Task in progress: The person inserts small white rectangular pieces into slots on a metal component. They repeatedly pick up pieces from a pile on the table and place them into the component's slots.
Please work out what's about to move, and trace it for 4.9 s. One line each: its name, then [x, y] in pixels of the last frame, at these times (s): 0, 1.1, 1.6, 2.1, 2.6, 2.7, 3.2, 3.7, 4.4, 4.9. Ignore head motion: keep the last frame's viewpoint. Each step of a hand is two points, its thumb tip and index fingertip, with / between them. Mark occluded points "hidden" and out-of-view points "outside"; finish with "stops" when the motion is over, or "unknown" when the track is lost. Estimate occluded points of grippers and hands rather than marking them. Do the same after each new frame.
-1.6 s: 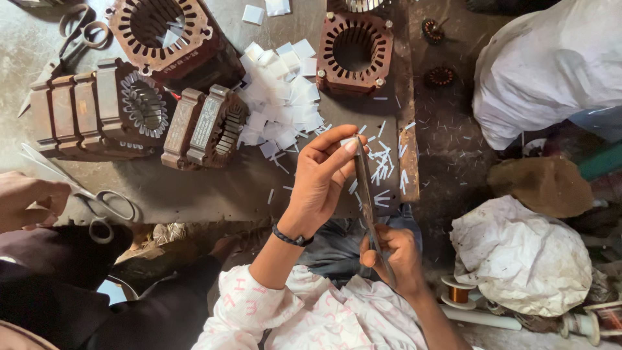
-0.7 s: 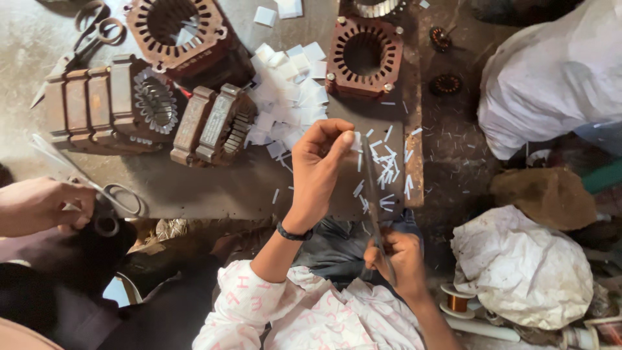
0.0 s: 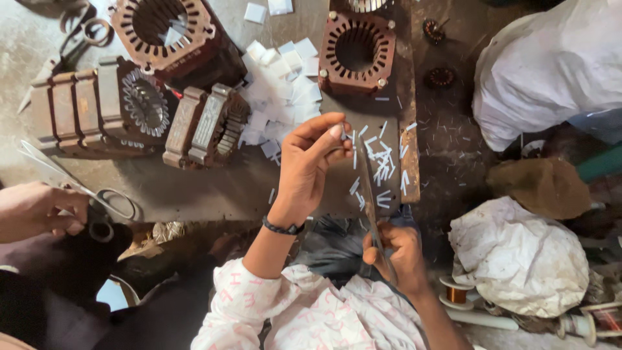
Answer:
large metal scissors: [372, 214] [395, 168] [346, 49] [362, 78] stops
thin grey stator core with printed label: [217, 125] [217, 125] [217, 125] [217, 125] [217, 125] [217, 125] [217, 125] [217, 125] [217, 125] [215, 107]
small white insulation piece: [345, 135] [328, 150] [342, 170] [372, 178] [377, 192] [376, 193] [356, 193] [357, 161] stops
left hand: [335, 130]/[341, 118] [321, 156]/[318, 144] [330, 172]/[330, 167] [360, 180]/[359, 177] [371, 195]/[368, 186] [368, 198]/[366, 193] [350, 193]/[353, 191] [166, 125]/[180, 121] [157, 142]/[150, 131] [210, 110]/[188, 87]
right hand: [365, 260]/[371, 251] [386, 223]/[393, 214] [375, 81]/[382, 56] [374, 176]/[385, 166] [385, 181]/[389, 183] [388, 184]/[386, 184] [361, 187]/[361, 179] [356, 165]/[363, 157] stops

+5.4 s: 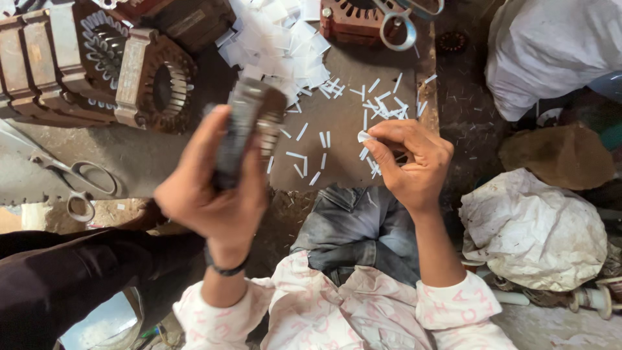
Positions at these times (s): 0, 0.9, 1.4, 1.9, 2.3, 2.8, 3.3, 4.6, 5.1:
thin grey stator core with printed label: [248, 131] [303, 126] [299, 123] [303, 127] [306, 131] [308, 135] stops
small white insulation piece: [364, 137] [323, 140] [318, 141] hidden hidden hidden hidden hidden hidden
small white insulation piece: hidden hidden hidden hidden hidden [361, 127] [372, 171] [350, 205] [333, 182]
left hand: [249, 131]/[218, 107] [290, 133]/[294, 119] [286, 128]/[289, 110] [294, 132]/[289, 104] [305, 145]/[261, 98] [289, 220]/[235, 191] [362, 160]/[357, 124] [342, 212]/[349, 206] [335, 127]/[334, 93]
right hand: [367, 137]/[374, 131] [327, 142]/[332, 135] [322, 145]/[326, 133] [326, 126]/[340, 110] [335, 91]/[328, 64] [346, 173]/[367, 132] [373, 182]/[379, 178] [371, 202]/[360, 196] [326, 159]/[329, 152]

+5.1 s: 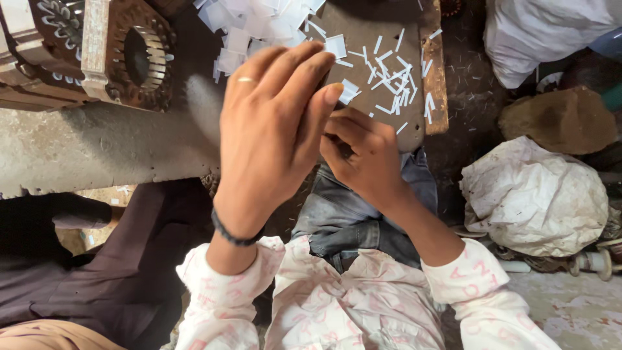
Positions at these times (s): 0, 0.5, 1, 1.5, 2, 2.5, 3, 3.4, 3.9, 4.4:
thin grey stator core with printed label: [303, 107] [308, 105] [306, 109] [307, 111] [296, 114] hidden hidden hidden hidden [304, 93]
small white insulation piece: [328, 159] [307, 131] [312, 132] hidden hidden hidden hidden hidden hidden hidden
left hand: [327, 93]/[324, 55] [291, 111]/[303, 87] [285, 111]/[300, 82] [284, 117]/[301, 85] [272, 111]/[291, 79] [306, 87]/[319, 72] [307, 88]/[320, 78] [308, 84]/[319, 89] [314, 80]/[313, 89] [311, 93]/[296, 70]
right hand: [319, 134]/[322, 126] [317, 132]/[318, 124] [320, 136]/[325, 124] [307, 116]/[331, 104] [389, 156]/[382, 158] [425, 177]/[419, 140] [343, 243]/[306, 212] [298, 216]/[297, 175] [346, 208]/[340, 181] [401, 159]/[402, 153]

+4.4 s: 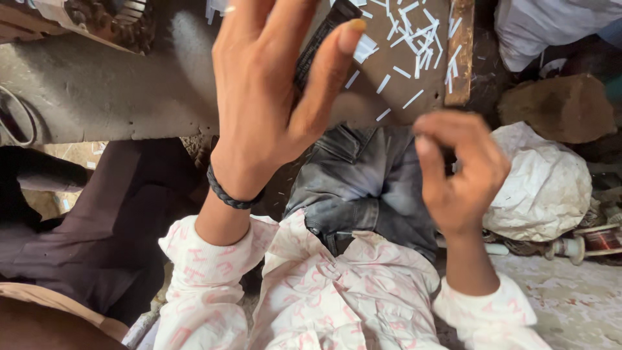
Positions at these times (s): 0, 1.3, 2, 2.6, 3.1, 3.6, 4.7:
thin grey stator core with printed label: [321, 44] [314, 67] stops
small white insulation piece: [365, 48] hidden [410, 76] [401, 147] [372, 180] hidden [392, 174]
left hand: [341, 32]/[322, 3] [319, 188]/[318, 155] [315, 188]/[296, 136] [312, 182]/[287, 134] [293, 162]/[283, 137] [284, 157]/[282, 140] [384, 181]/[385, 171]
right hand: [420, 131]/[420, 125] [368, 121]/[377, 109] [377, 115]/[415, 79] [392, 143]/[409, 139] [432, 202]/[424, 201] [362, 211]/[358, 200] [397, 172]/[405, 166]

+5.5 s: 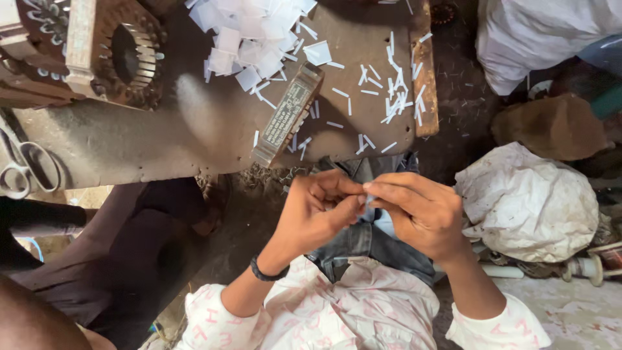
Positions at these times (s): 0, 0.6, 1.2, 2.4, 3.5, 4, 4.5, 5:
thin grey stator core with printed label: [288, 114] [296, 96] [314, 72] [291, 111] stops
small white insulation piece: [368, 197] [341, 141] [320, 97] hidden hidden hidden hidden hidden
small white insulation piece: [317, 52] [317, 52] hidden [322, 54] [354, 184] [338, 189] [319, 143] [294, 134]
left hand: [360, 196]/[364, 197] [274, 135]/[286, 120] [310, 83]/[298, 74] [260, 156]/[276, 94] [347, 188]/[350, 177] [333, 188]/[337, 183] [333, 85]/[333, 61] [281, 126]/[292, 103]
right hand: [379, 193]/[373, 185] [349, 142]/[356, 134] [326, 99]/[332, 90] [337, 93]/[332, 64] [367, 174]/[367, 173] [349, 185]/[345, 176] [329, 145]/[331, 139] [299, 141]/[299, 133]

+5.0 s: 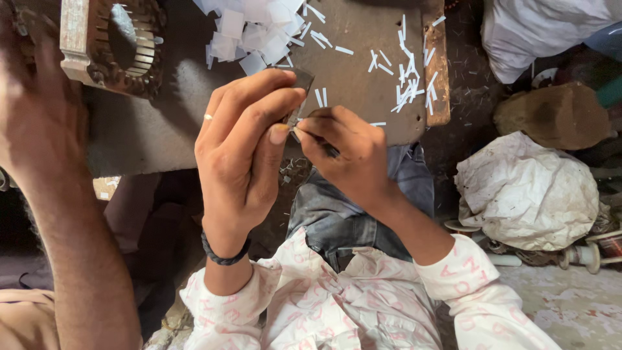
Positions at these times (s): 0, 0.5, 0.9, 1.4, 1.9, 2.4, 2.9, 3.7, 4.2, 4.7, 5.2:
thin grey stator core with printed label: [294, 97] [280, 111] [277, 118] [273, 142] [283, 117] [292, 97] [292, 97] [292, 97] [312, 60] [323, 45] [327, 35]
small white insulation piece: hidden hidden hidden hidden [347, 120] [393, 155] [386, 177] [361, 154] [327, 80] [328, 78] [337, 76]
left hand: [284, 116]/[295, 91] [281, 119]/[246, 67] [269, 134]/[236, 76] [265, 185]/[227, 111] [305, 111]/[254, 57] [332, 133]/[330, 128] [371, 192]/[374, 176] [270, 174]/[272, 164] [293, 92]/[292, 63] [316, 71]/[304, 47] [325, 56]/[312, 33]
right hand: [302, 131]/[302, 122] [299, 129]/[309, 120] [310, 105]/[324, 88] [289, 82]/[270, 52] [349, 160]/[348, 126] [408, 152]/[397, 145] [399, 167]/[400, 167] [369, 150]/[372, 143] [339, 82]/[341, 71] [341, 80]/[342, 69] [340, 82]/[350, 65]

